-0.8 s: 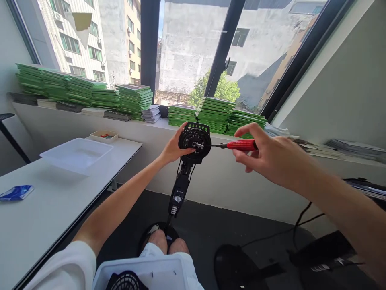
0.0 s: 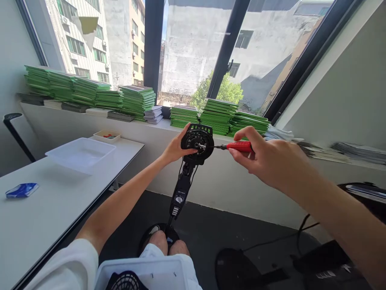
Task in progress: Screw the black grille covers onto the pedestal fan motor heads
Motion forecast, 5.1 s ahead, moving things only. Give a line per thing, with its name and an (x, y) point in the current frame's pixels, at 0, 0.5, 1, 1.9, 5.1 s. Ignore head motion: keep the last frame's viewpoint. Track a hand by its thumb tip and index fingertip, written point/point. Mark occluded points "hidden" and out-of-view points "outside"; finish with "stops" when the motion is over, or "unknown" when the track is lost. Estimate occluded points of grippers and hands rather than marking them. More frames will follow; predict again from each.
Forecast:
red-handled screwdriver: (236, 147) (239, 149) (232, 150) (235, 150) outside
black plastic grille cover: (127, 283) (127, 283) (127, 283) (127, 283) outside
left hand: (198, 151)/(190, 123) (196, 151)/(190, 120) (197, 151)/(190, 120) (198, 152)/(190, 122) outside/(158, 284)
right hand: (226, 145)/(236, 141) (233, 149)/(235, 142) (229, 145)/(244, 150) (229, 148)/(239, 146) outside

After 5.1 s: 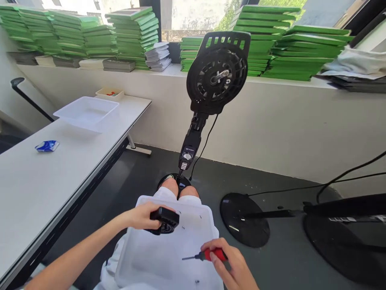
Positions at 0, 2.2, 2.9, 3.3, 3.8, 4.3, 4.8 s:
red-handled screwdriver: (208, 255) hidden (255, 181) (269, 43) (256, 55) (264, 52) (268, 53)
black plastic grille cover: (164, 220) (155, 211) stops
left hand: (158, 227)/(173, 216) (193, 193)/(193, 196) (176, 147)/(194, 150) (230, 35)/(235, 27) (225, 46)/(232, 30) (227, 46)/(234, 30) (233, 36)/(244, 27)

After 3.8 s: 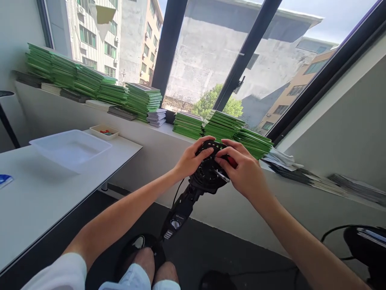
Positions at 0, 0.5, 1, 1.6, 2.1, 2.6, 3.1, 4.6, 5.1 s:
red-handled screwdriver: (232, 162) (235, 159) (237, 161) (232, 159) (231, 158) (279, 161) (268, 144) (241, 153) (244, 152)
left hand: (213, 148)/(217, 140) (214, 149)/(217, 140) (218, 146)/(223, 142) (215, 158)/(220, 146) (218, 155)/(221, 152) (218, 157)/(220, 155) (216, 155)/(216, 155) (207, 146)/(215, 137) (210, 143)/(214, 138)
right hand: (217, 156)/(216, 158) (215, 155)/(220, 138) (217, 156)/(219, 144) (214, 154)/(216, 143) (215, 151)/(216, 140) (311, 119)/(293, 155) (292, 111)/(274, 147) (236, 154)/(242, 144) (241, 154)/(246, 144)

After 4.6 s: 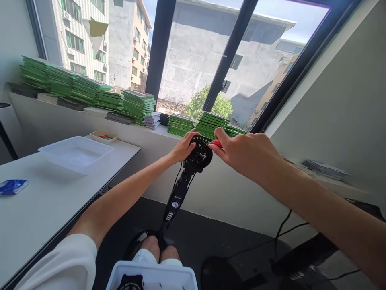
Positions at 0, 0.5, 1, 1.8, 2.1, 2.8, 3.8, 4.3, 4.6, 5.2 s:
red-handled screwdriver: (216, 143) (218, 143) (221, 143) (221, 145) (222, 143) (225, 145) (223, 143) (223, 149) (235, 149) (229, 152)
right hand: (212, 144)/(218, 138) (215, 144)/(220, 138) (217, 143)/(224, 137) (219, 146)/(225, 140) (219, 144)/(229, 143) (217, 141)/(233, 144) (217, 143)/(224, 137) (212, 148)/(220, 148) (227, 147)/(229, 148) (222, 148)/(224, 148)

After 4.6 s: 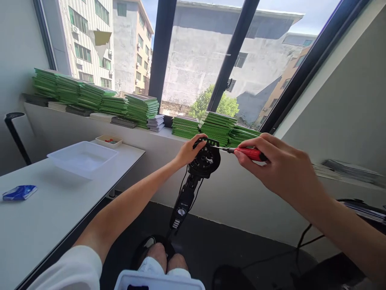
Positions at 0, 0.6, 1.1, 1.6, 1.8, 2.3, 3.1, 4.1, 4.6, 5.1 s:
red-handled screwdriver: (244, 152) (237, 155) (228, 154) (232, 150) (231, 146) (230, 150) (230, 150) (228, 152) (229, 156) (230, 152)
right hand: (235, 150)/(237, 150) (229, 151)/(232, 151) (225, 152)/(236, 156) (228, 150)/(234, 150) (229, 145)/(238, 145) (224, 154)/(231, 147) (226, 146)/(241, 148) (225, 155)/(228, 147) (227, 159)/(227, 152) (227, 151)/(238, 148)

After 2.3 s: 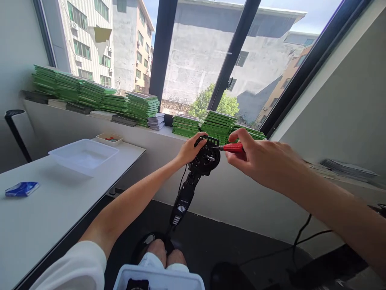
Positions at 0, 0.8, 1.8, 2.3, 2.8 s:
right hand: (225, 151)/(232, 145) (228, 144)/(242, 146) (226, 152)/(229, 145) (228, 156)/(228, 150) (228, 148)/(239, 146)

